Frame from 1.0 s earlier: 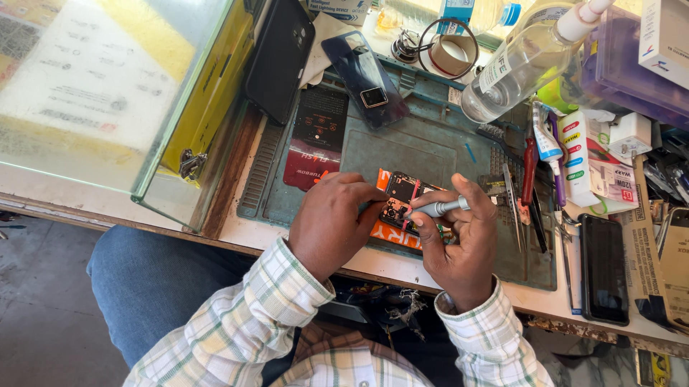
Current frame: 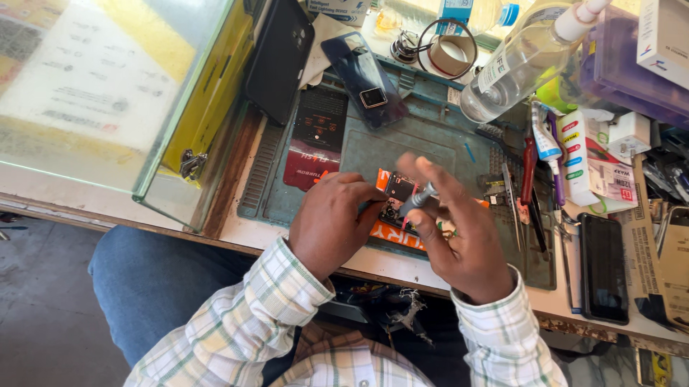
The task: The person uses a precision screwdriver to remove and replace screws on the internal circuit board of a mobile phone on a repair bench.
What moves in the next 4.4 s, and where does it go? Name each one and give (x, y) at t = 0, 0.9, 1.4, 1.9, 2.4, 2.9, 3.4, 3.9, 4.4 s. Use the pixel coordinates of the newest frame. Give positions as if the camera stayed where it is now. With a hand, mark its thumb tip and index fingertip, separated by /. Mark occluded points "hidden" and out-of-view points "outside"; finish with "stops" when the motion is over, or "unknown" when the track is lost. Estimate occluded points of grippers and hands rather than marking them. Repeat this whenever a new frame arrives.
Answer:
silver precision screwdriver: (421, 198) (422, 206) (421, 209) (475, 198) (481, 195) (496, 203) (471, 212) (464, 213) (454, 211)
left hand: (378, 208)/(378, 201) (377, 208)/(379, 199) (377, 208)/(379, 200) (380, 207)/(381, 199) (396, 207)/(396, 199) (400, 218)/(398, 215) (398, 226)/(406, 214) (399, 225)/(399, 215) (404, 229)/(410, 205)
right hand: (408, 218)/(423, 163) (404, 217)/(432, 172) (408, 218)/(431, 173) (452, 200)/(505, 167) (467, 200)/(520, 167) (482, 208)/(534, 176) (456, 222)/(506, 188) (450, 222)/(499, 183) (446, 223)/(489, 179)

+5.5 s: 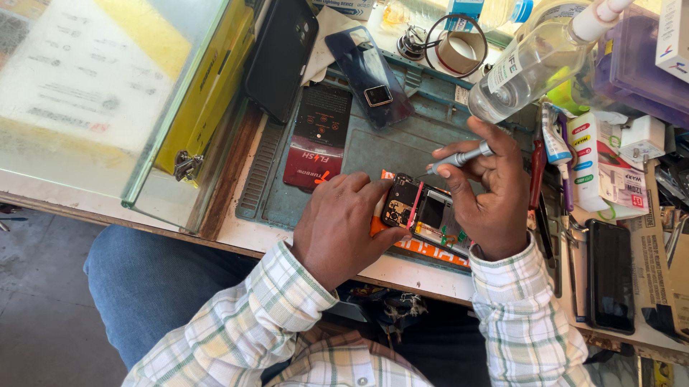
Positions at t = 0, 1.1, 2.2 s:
silver precision screwdriver: (460, 159) (440, 161) (446, 155)
right hand: (441, 167)/(472, 119) (424, 172)/(443, 120) (431, 171)/(452, 117)

